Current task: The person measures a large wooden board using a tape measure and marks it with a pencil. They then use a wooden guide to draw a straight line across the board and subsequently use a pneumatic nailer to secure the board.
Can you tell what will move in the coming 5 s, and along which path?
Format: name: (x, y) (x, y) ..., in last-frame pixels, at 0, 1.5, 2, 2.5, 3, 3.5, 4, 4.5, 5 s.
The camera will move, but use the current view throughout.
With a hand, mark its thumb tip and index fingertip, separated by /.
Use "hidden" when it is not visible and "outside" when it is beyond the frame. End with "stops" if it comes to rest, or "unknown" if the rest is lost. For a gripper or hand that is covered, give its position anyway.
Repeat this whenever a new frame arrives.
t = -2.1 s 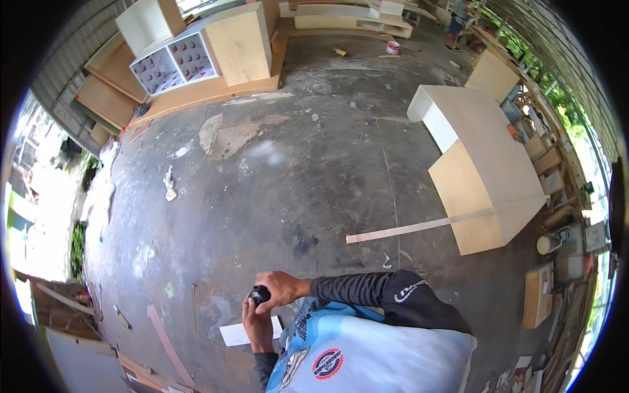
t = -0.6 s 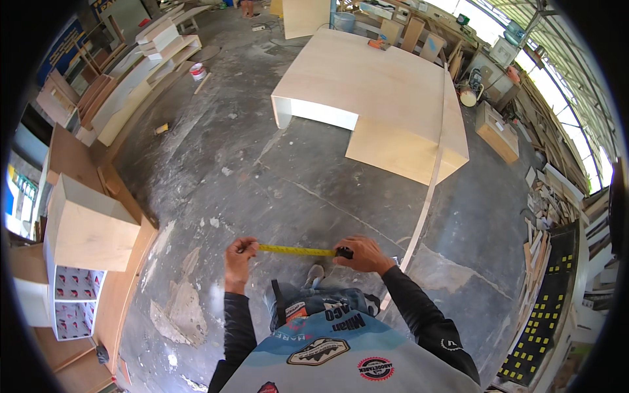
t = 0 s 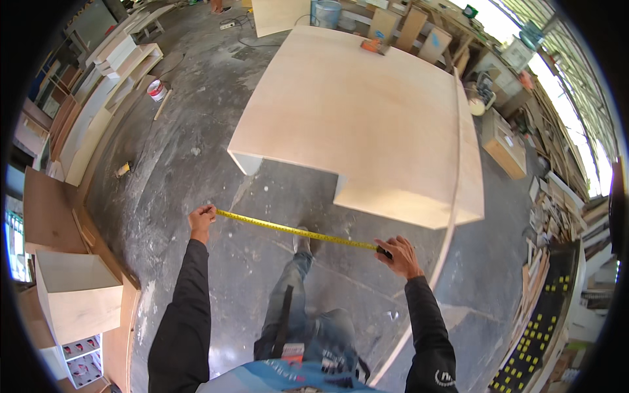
black tape measure with yellow blade: (384, 253) (383, 200) (382, 196) (385, 194) (384, 195) (386, 196) (386, 198) (386, 199) (390, 172)
blue pencil: hidden (398, 189) (399, 192) (399, 191) (399, 192) (401, 192) (397, 193) (401, 196) (403, 162)
left hand: (214, 206)/(214, 204) (198, 145)/(196, 145) (207, 143)/(202, 142) (206, 142)/(202, 144) (205, 142)/(198, 143) (208, 143)/(200, 144) (213, 148)/(205, 148) (222, 158)/(216, 155) (226, 143)/(218, 139)
right hand: (378, 257)/(379, 245) (376, 194)/(376, 184) (376, 194)/(377, 183) (375, 194)/(377, 182) (376, 194)/(376, 182) (378, 194)/(378, 182) (380, 196)/(379, 184) (382, 200)/(381, 190) (386, 168)/(384, 158)

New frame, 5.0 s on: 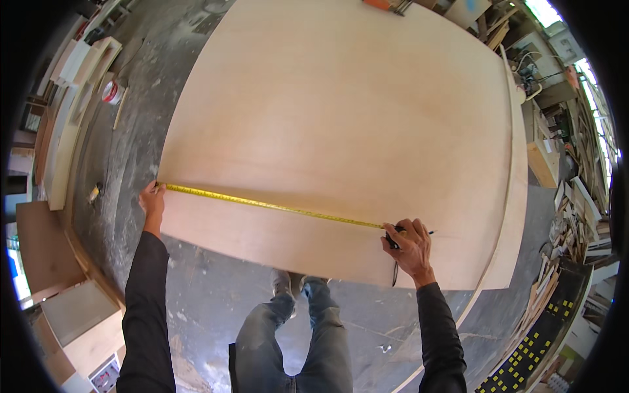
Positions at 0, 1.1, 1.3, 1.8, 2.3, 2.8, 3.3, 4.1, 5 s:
black tape measure with yellow blade: (394, 236) (418, 75) (416, 59) (417, 43) (418, 43) (417, 41) (415, 40) (411, 34) (421, 38)
blue pencil: (418, 234) (435, 92) (433, 77) (433, 58) (432, 55) (432, 49) (430, 51) (429, 47) hidden
left hand: (163, 185)/(155, 179) (210, 54)/(201, 54) (216, 40)/(207, 40) (225, 23)/(215, 23) (224, 18)/(213, 18) (225, 15)/(214, 16) (249, 8)/(238, 1) (377, 40)/(371, 23) (389, 49)/(389, 28)
right hand: (388, 239)/(387, 226) (413, 85)/(412, 72) (413, 72)/(412, 58) (415, 53)/(413, 40) (413, 49)/(411, 37) (413, 43)/(409, 33) (412, 45)/(409, 33) (405, 41)/(410, 27) (415, 37)/(429, 41)

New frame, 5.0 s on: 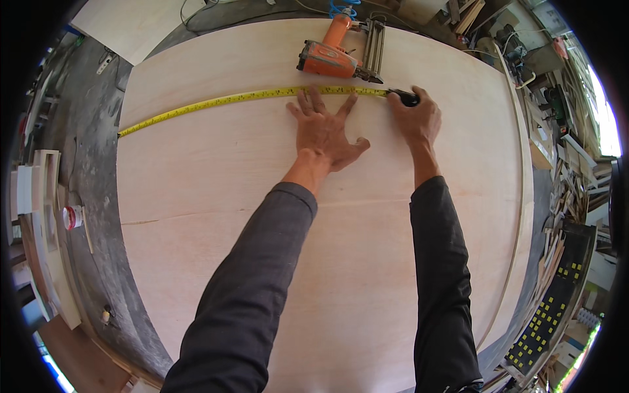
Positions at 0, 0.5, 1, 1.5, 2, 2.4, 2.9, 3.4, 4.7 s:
black tape measure with yellow blade: (403, 98) (388, 97) (375, 96) (368, 93) (366, 94) (364, 92) (367, 99) (344, 96) (285, 300)
blue pencil: hidden hidden (366, 90) (361, 87) (358, 88) (357, 88) (388, 68) hidden hidden
left hand: (357, 138)/(349, 93) (363, 136)/(344, 90) (360, 135)/(344, 91) (354, 137)/(339, 93) (352, 137)/(340, 94) (351, 137)/(339, 93) (355, 137)/(341, 95) (348, 139)/(332, 100) (267, 287)/(266, 283)
right hand: (392, 97)/(412, 91) (391, 98)/(409, 84) (376, 62)/(354, 86) (342, 76)/(352, 87) (340, 78)/(346, 88) (338, 80)/(347, 86) (371, 51)/(365, 58) (318, 65)/(321, 41) (281, 313)/(287, 288)

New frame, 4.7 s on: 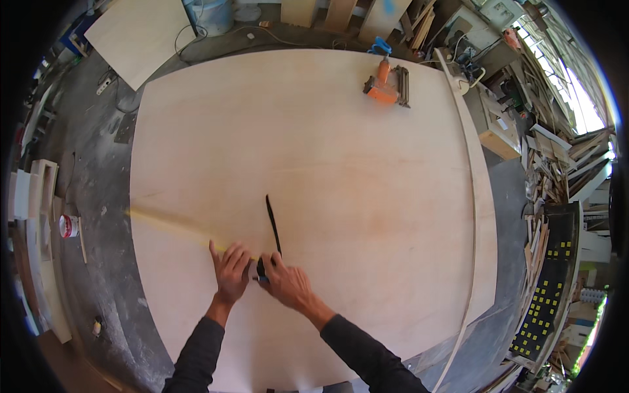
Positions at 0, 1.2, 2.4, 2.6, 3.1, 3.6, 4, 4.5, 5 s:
black tape measure with yellow blade: (264, 269) (290, 370) (372, 340) (370, 341) (372, 360) (359, 362) (356, 360) (354, 362) (352, 363)
left hand: (249, 259)/(248, 254) (177, 362)/(168, 359) (157, 344)/(152, 342) (162, 349)/(152, 350) (325, 362)/(326, 359) (328, 362)/(326, 363) stops
right hand: (262, 281)/(265, 257) (288, 375)/(289, 367) (369, 363)/(366, 353) (368, 364)/(364, 354) (368, 364)/(365, 354) (355, 368)/(357, 357) (349, 367)/(346, 364) (348, 377)/(348, 373) (345, 374)/(344, 376)

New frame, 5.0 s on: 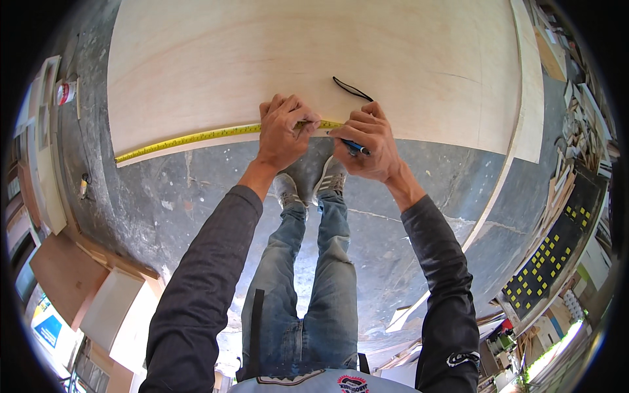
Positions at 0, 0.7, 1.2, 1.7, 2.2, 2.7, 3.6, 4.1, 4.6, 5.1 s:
black tape measure with yellow blade: (355, 131) (353, 131) (354, 132) (355, 131) (361, 131) (352, 132) (478, 87) (503, 90) stops
blue pencil: (350, 143) (346, 143) (347, 144) (347, 145) (351, 115) (337, 114) (477, 82) (514, 131) (508, 117) hidden
long thin wooden strip: (522, 98) (522, 98) (522, 98) (522, 98) (522, 98) (522, 98) (522, 98) (522, 98) (510, 81) (493, 65)
left hand: (315, 123)/(315, 124) (315, 123)/(314, 123) (318, 123)/(315, 122) (316, 123)/(313, 123) (316, 124)/(314, 124) (299, 130)/(289, 131) (378, 62)/(384, 40) (360, 58)/(362, 38) (360, 61)/(363, 38) (380, 60)/(379, 41)
right hand: (341, 140)/(339, 138) (336, 140)/(335, 138) (336, 141)/(336, 139) (338, 141)/(334, 138) (344, 134)/(343, 116) (339, 139)/(335, 120) (461, 84)/(478, 73) (519, 124)/(531, 123) (501, 111)/(504, 118) (457, 161)/(459, 181)

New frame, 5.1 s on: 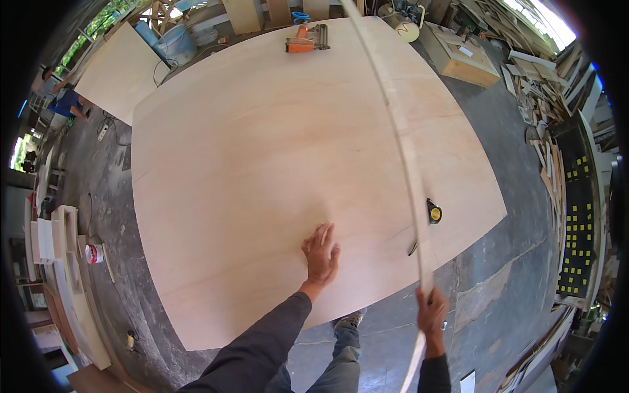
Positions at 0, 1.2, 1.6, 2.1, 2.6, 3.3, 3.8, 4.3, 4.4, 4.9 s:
long thin wooden strip: (416, 196) (280, 239) (285, 254) (283, 270) (282, 270) (284, 269) (283, 244) stops
left hand: (335, 244)/(330, 227) (248, 155)/(246, 138) (242, 152)/(241, 136) (240, 145)/(241, 128) (239, 143)/(241, 127) (243, 143)/(242, 125) (263, 156)/(240, 132) stops
right hand: (415, 289)/(424, 299) (311, 329)/(327, 328) (314, 330)/(329, 327) (307, 334)/(322, 331) (308, 333)/(324, 328) (311, 333)/(326, 328) (315, 334)/(329, 329) stops

